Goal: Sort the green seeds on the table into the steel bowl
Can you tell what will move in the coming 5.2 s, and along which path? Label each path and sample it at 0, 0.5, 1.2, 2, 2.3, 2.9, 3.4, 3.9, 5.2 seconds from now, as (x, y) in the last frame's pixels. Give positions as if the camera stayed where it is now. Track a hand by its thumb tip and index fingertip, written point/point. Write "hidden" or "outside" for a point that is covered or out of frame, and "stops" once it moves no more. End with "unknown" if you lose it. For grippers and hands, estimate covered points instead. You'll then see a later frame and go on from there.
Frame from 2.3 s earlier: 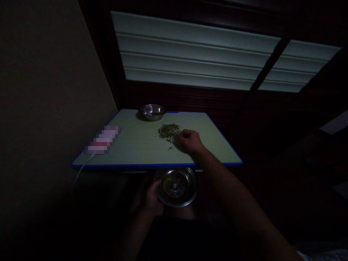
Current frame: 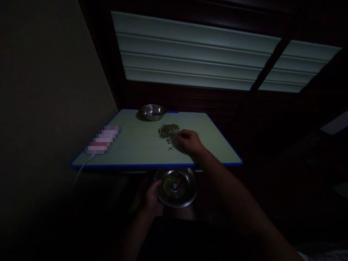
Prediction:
small clear plastic scraper: (175, 138) (178, 136) (174, 139) (171, 142) (170, 144) (179, 134) (177, 134) (177, 137) (174, 138)
right hand: (178, 138)/(176, 139) (181, 136)/(180, 138) (177, 139)/(177, 139) (174, 141)/(174, 140) (174, 143)/(174, 143) (185, 133)/(183, 135) (181, 135)/(180, 137) (181, 136)/(180, 138) (177, 137)/(176, 138)

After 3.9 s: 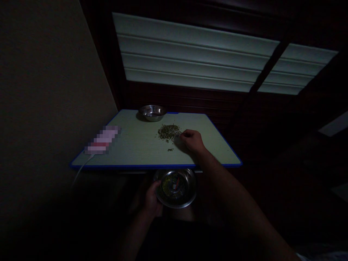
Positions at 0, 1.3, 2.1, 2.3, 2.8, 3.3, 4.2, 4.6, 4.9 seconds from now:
small clear plastic scraper: (177, 138) (174, 138) (169, 143) (168, 144) (172, 140) stops
right hand: (181, 136)/(180, 138) (177, 138)/(176, 139) (172, 141)/(173, 141) (171, 143)/(171, 143) (175, 138)/(175, 139) stops

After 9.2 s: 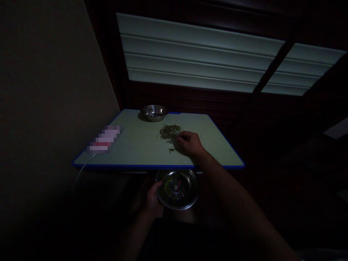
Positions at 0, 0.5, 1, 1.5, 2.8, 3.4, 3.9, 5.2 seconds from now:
small clear plastic scraper: (175, 141) (175, 137) (174, 138) (173, 138) (171, 142) (173, 138) (172, 139) (168, 146)
right hand: (178, 139)/(176, 139) (177, 137)/(176, 138) (177, 138)/(175, 138) (177, 139)/(175, 139) (176, 140)/(174, 141) (176, 139)/(174, 138) (175, 139)/(173, 139) (173, 144)/(170, 144)

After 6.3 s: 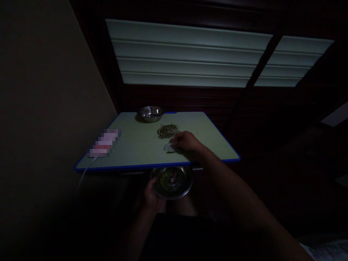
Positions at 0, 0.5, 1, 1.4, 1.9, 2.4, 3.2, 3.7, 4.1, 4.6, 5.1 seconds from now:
steel bowl with colorful sticker: (172, 181) (172, 182) (172, 182) (172, 182) (170, 181) (168, 181) (177, 187) stops
small clear plastic scraper: (169, 147) (166, 156) (167, 158) (166, 159) (162, 158) (158, 158) (179, 132) (176, 133) (174, 135) (181, 134) (182, 134)
small cluster of green seeds: (170, 152) (168, 161) hidden hidden hidden hidden hidden hidden hidden hidden hidden
left hand: (155, 176)/(157, 170) (153, 176)/(157, 172) (153, 176)/(157, 171) (153, 176)/(158, 171) (150, 176)/(154, 170) (147, 176)/(152, 170) (163, 180)/(165, 180) (163, 181)/(165, 179) (162, 180)/(165, 178) (164, 182)/(166, 180) (165, 182)/(165, 178)
right hand: (173, 147)/(172, 143) (169, 155)/(168, 151) (170, 157)/(170, 153) (170, 159)/(171, 154) (166, 157)/(166, 153) (161, 157)/(160, 153) (184, 129)/(182, 129) (180, 134)/(177, 132) (178, 136)/(176, 135) (185, 132)/(183, 133) (186, 132)/(184, 133)

